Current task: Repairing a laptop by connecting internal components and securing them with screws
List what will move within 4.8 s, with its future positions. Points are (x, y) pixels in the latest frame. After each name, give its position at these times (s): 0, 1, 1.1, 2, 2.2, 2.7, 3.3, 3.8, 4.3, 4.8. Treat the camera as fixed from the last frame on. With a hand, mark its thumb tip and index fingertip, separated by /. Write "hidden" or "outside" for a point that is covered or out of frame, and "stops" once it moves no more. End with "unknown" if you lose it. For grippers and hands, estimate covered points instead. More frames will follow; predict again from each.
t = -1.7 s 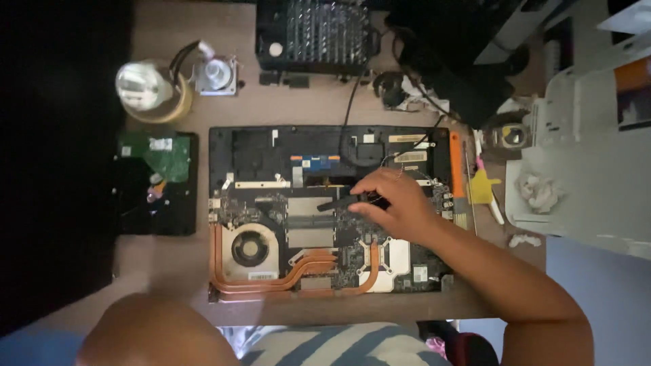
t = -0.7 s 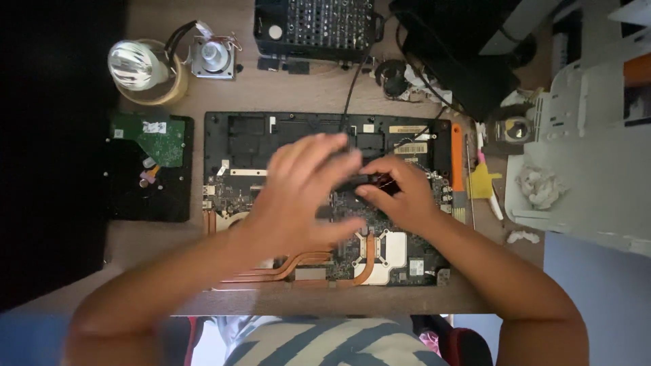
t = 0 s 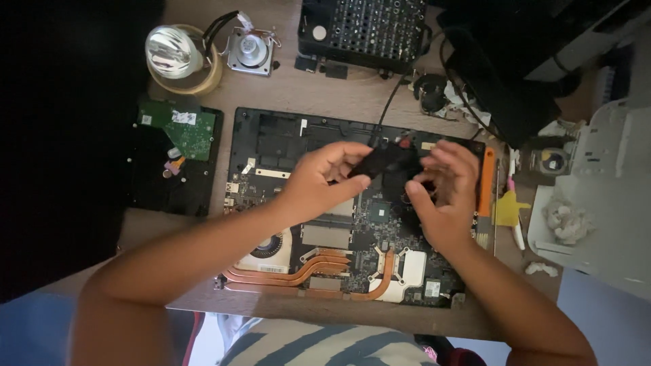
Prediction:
black laptop speaker module with red grommets: (379, 161) (348, 136) (345, 137) (215, 143) (198, 148) (224, 163) (240, 151) (260, 169) (254, 177) (281, 211)
orange-handled brush: (486, 193) (486, 193) (486, 193) (486, 193) (486, 193) (486, 193) (486, 193) (486, 193) (489, 181) (520, 171)
left hand: (367, 181)/(368, 152) (338, 157)/(335, 137) (330, 157)/(331, 135) (210, 146)/(207, 125) (192, 138)/(181, 116) (214, 141)/(217, 119) (243, 167)/(247, 139) (266, 181)/(271, 161) (269, 182)/(274, 160) (288, 212)/(300, 199)
right hand: (412, 180)/(440, 153) (553, 200)/(558, 195) (546, 201)/(551, 197) (278, 164)/(259, 128) (248, 168)/(224, 146) (242, 184)/(236, 123) (307, 171)/(290, 126) (522, 253)/(513, 232) (484, 193)/(499, 170) (521, 187)/(548, 140)

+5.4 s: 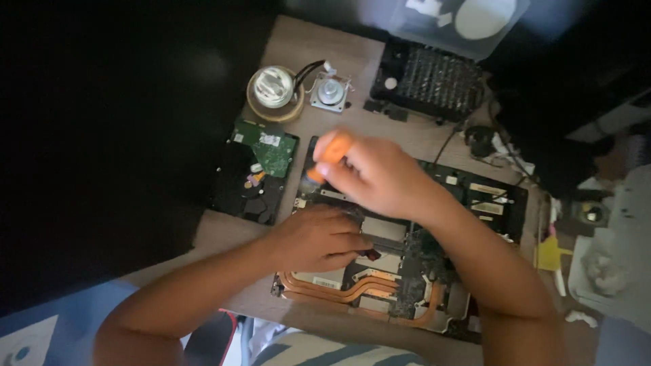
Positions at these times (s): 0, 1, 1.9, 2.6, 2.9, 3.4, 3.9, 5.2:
orange-handled brush: (325, 163) (327, 159) (341, 125) (333, 137) (326, 152) (341, 134) (329, 170) (330, 144)
right hand: (324, 155)/(326, 152) (328, 158)/(326, 155) (332, 133)/(340, 130) (330, 138)/(330, 135) (326, 153)/(331, 150) (338, 143)/(335, 140) (331, 162)/(331, 162) (325, 148)/(334, 142)

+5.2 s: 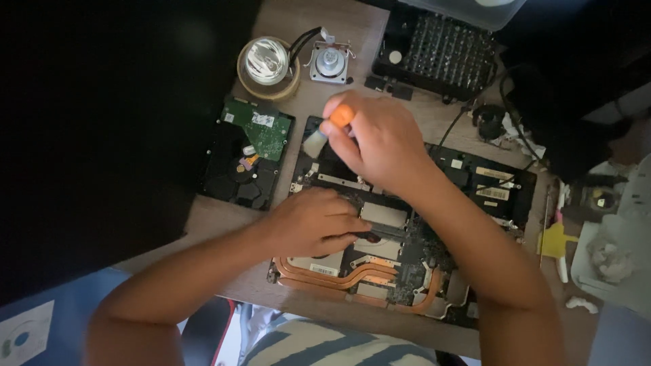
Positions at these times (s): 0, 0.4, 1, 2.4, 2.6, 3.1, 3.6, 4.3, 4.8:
orange-handled brush: (330, 126) (354, 125) (350, 154) (361, 136) (362, 145) (381, 111) (346, 128) (349, 135) (341, 148)
left hand: (356, 236)/(368, 228) (359, 236)/(370, 229) (359, 238)/(371, 231) (360, 236)/(370, 230) (361, 236)/(370, 229) (361, 236)/(370, 228) (361, 233)/(372, 226) (362, 237)/(369, 231) (342, 216)/(337, 214)
right hand: (325, 130)/(334, 124) (343, 133)/(342, 132) (340, 156)/(338, 152) (347, 142)/(357, 137) (346, 146)/(346, 137) (370, 115)/(367, 101) (349, 131)/(343, 125) (335, 144)/(334, 138) (332, 141)/(342, 149)

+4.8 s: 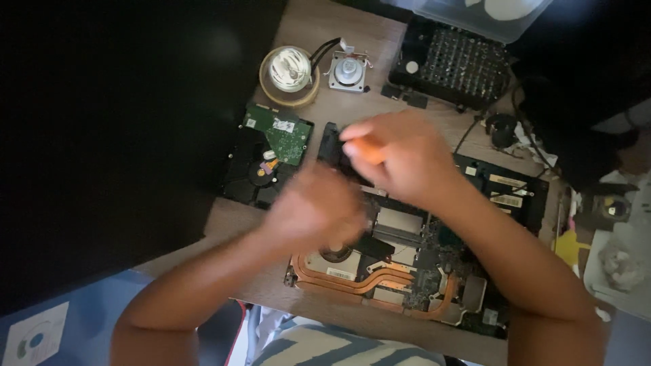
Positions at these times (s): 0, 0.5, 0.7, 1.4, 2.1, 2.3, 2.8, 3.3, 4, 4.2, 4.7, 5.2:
orange-handled brush: (358, 150) (357, 159) (356, 155) (357, 153) (357, 155) (351, 163) (357, 164) (356, 158) (353, 161) (355, 163) (351, 162) (359, 146)
left hand: (354, 218)/(348, 216) (311, 150)/(316, 145) (312, 149)/(317, 144) (305, 151)/(317, 145) stops
right hand: (350, 143)/(359, 151) (350, 157)/(345, 158) (344, 153)/(344, 159) (349, 154)/(344, 154) (346, 157)/(344, 158) (342, 162)/(344, 164) (345, 164)/(342, 166) (346, 158)/(342, 157) (343, 163)/(344, 165) (342, 165)/(343, 164) (341, 165)/(341, 161) (346, 149)/(341, 146)

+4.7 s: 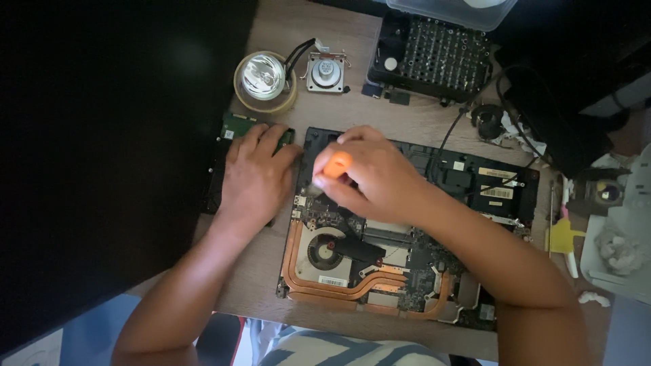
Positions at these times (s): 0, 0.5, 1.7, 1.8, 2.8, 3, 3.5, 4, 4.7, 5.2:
orange-handled brush: (329, 172) (335, 155) (339, 145) (347, 129) (332, 154) (348, 137) (346, 143) (338, 157) (338, 135) (352, 132)
right hand: (317, 176)/(319, 172) (321, 160)/(317, 156) (326, 144)/(320, 135) (332, 133)/(330, 125) (326, 157)/(325, 156) (334, 143)/(331, 140) (334, 147)/(326, 149) (324, 159)/(319, 158) (329, 137)/(330, 131) (335, 137)/(335, 139)

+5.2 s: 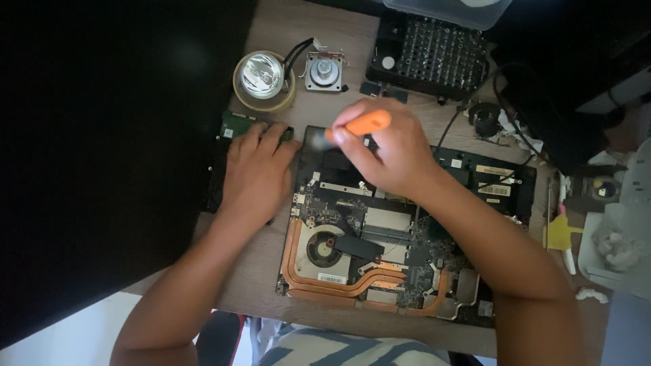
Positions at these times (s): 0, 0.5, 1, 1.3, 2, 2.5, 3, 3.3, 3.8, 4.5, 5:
black laptop speaker module with red grommets: (356, 246) (356, 246) (356, 246) (356, 246) (356, 246) (356, 246) (356, 246) (356, 246) (356, 246) (362, 246) (304, 147)
orange-handled brush: (350, 129) (330, 151) (339, 136) (339, 132) (348, 122) (329, 163) (335, 146) (338, 157) (430, 182) (515, 234) (511, 220)
left hand: (286, 164)/(297, 146) (285, 165)/(297, 147) (284, 164)/(297, 146) (284, 162)/(296, 146) (284, 164)/(297, 147) (285, 163)/(298, 146) (285, 163)/(298, 146) (284, 162)/(298, 146) (284, 166)/(297, 145) (367, 259)/(376, 239) (293, 151)/(308, 133)
right hand: (333, 134)/(333, 136) (324, 154)/(326, 146) (330, 137)/(331, 126) (330, 133)/(335, 124) (337, 122)/(337, 118) (315, 169)/(311, 166) (326, 150)/(329, 148) (326, 163)/(331, 155) (419, 183)/(409, 173) (510, 250)/(502, 232) (500, 237)/(496, 222)

